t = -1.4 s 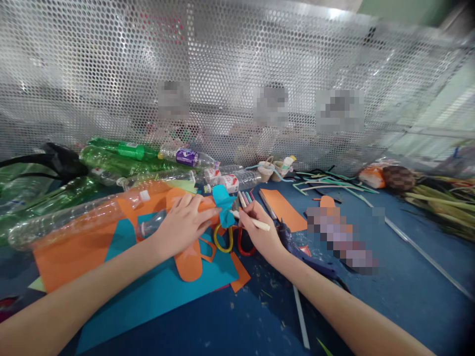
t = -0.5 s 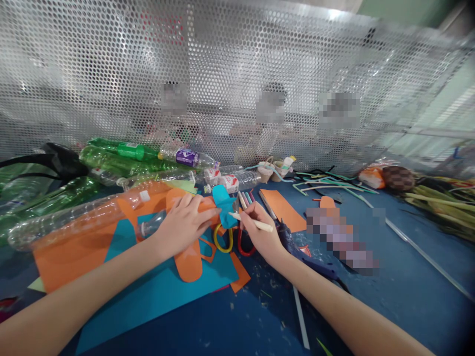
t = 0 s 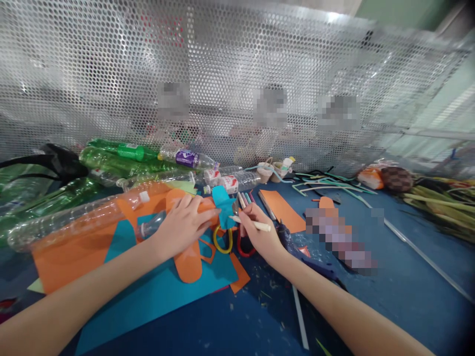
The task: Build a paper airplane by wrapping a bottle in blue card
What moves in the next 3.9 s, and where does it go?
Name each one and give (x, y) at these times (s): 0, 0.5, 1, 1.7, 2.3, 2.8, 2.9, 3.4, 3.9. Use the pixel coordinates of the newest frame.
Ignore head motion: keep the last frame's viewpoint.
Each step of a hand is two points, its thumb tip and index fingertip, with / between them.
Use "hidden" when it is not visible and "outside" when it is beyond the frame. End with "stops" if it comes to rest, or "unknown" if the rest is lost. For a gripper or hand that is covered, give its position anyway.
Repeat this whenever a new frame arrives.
white marker pen: (252, 223) (231, 252) (247, 248) (245, 252) (260, 226) (259, 224) (259, 224) (294, 206) (293, 195)
scissors with yellow and red handles: (234, 235) (234, 235) (252, 217) (257, 216) (267, 204) (268, 203) (268, 203) (269, 207) (269, 207)
orange card strip: (283, 211) (283, 211) (283, 211) (283, 211) (283, 211) (283, 211) (283, 211) (297, 198) (298, 193)
right hand: (238, 213)/(242, 221) (237, 251)/(224, 243) (251, 237)/(240, 233) (251, 238)/(243, 233) (268, 222)/(258, 215) (268, 220)/(257, 212) (268, 222)/(257, 214) (299, 214)/(291, 207) (299, 202)/(290, 196)

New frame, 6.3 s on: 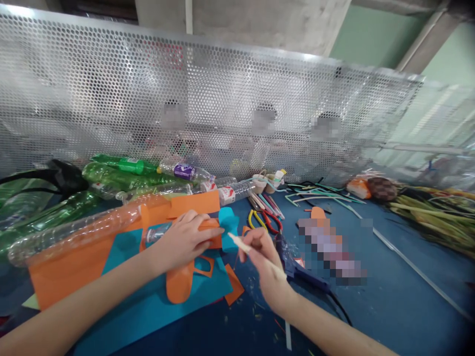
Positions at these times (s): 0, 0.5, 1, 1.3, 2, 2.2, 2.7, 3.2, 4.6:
white marker pen: (257, 256) (255, 249) (254, 248) (254, 248) (251, 248) (251, 249) (253, 247) (253, 249) (274, 272)
left hand: (208, 239)/(223, 230) (211, 240)/(221, 231) (212, 240)/(220, 232) (212, 240)/(220, 233) (210, 239)/(224, 233) (211, 239)/(224, 233) (211, 240)/(223, 233) (211, 240)/(223, 232) (222, 262)/(228, 263)
right hand: (251, 242)/(248, 245) (245, 236)/(248, 244) (245, 237)/(251, 245) (244, 237)/(250, 245) (241, 238)/(247, 244) (241, 239)/(246, 245) (243, 237)/(248, 243) (244, 238)/(250, 245) (264, 249)/(266, 269)

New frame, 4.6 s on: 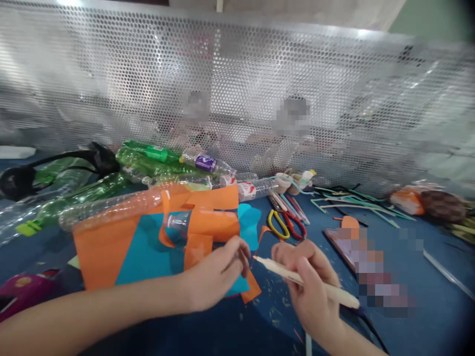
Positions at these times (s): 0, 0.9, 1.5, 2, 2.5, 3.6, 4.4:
orange bottle airplane with blue propeller: (209, 225) (209, 225) (209, 225) (209, 225) (209, 225) (209, 228) (215, 240)
white marker pen: (306, 282) (282, 266) (283, 265) (281, 264) (265, 263) (280, 202) hidden
left hand: (243, 259)/(249, 261) (255, 281)/(247, 293) (255, 280)/(249, 295) (256, 286)/(249, 299) (255, 283)/(257, 297) (233, 227)/(227, 205) (202, 254)/(218, 190)
right hand: (295, 254)/(294, 276) (277, 238)/(279, 267) (282, 235)/(281, 265) (276, 236)/(278, 266) (255, 246)/(259, 268) (283, 207)/(279, 205) (251, 260)/(247, 223)

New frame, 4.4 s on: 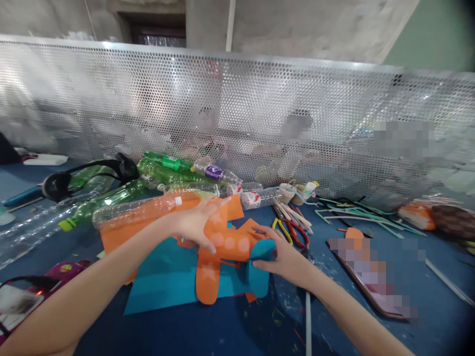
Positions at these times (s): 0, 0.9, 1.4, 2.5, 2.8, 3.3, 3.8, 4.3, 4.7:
orange bottle airplane with blue propeller: (224, 242) (222, 211) hidden (107, 170) stops
clear bottle with white cap: (137, 211) (137, 211) (137, 211) (137, 211) (152, 211) (213, 229) (216, 238) (226, 232) (218, 238)
left hand: (212, 253)/(227, 197) (211, 207)/(211, 185) unknown
right hand: (256, 263)/(253, 229) (269, 222)/(265, 218) (262, 227)/(261, 222) (256, 233)/(256, 226) (255, 236)/(255, 228) (256, 237)/(256, 231) (263, 235)/(260, 236) (269, 226)/(268, 231) (276, 231)/(273, 228)

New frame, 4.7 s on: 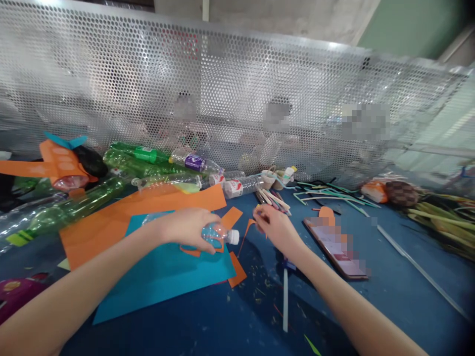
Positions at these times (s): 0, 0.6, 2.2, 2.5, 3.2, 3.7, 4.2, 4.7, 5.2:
clear bottle with white cap: (191, 231) (219, 242) (235, 214) stops
blue card sheet: (165, 264) (165, 264) (171, 302) (192, 235) (185, 249) (185, 265) (181, 272) (200, 268) (199, 258)
orange cut-out outline scrap: (200, 249) (200, 249) (218, 287) hidden hidden hidden hidden hidden hidden
left hand: (217, 254)/(223, 227) (228, 237)/(225, 209) (189, 195)/(192, 199) unknown
right hand: (256, 217)/(254, 215) (253, 249)/(242, 235) (244, 285)/(237, 294) (256, 209)/(251, 212) (226, 297)/(215, 293) (214, 332)/(201, 295) (218, 304)/(211, 300) (239, 315)/(233, 314) (240, 277)/(243, 274)

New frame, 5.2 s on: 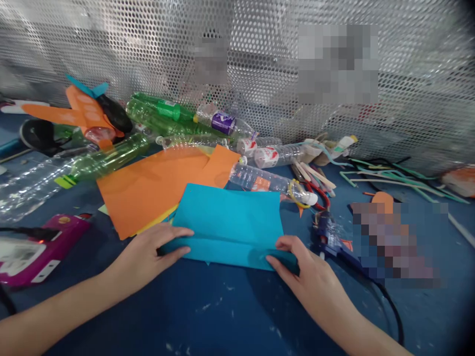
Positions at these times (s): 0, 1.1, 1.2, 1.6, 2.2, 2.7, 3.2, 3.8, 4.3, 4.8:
left hand: (188, 249)/(193, 234) (189, 248)/(189, 227) (189, 246)/(190, 227) (190, 244)/(191, 232) (189, 242)/(191, 235) (190, 242)/(189, 233) (188, 243)/(191, 236) (176, 252)/(208, 261) (174, 253)/(212, 258) (214, 277)/(234, 259)
right hand: (272, 252)/(275, 249) (271, 250)/(276, 250) (272, 249)/(275, 250) (271, 247)/(273, 247) (270, 245)/(279, 245) (267, 257)/(277, 248) (267, 256)/(275, 248) (267, 254)/(272, 251) (276, 252)/(280, 253) (279, 251)/(284, 249)

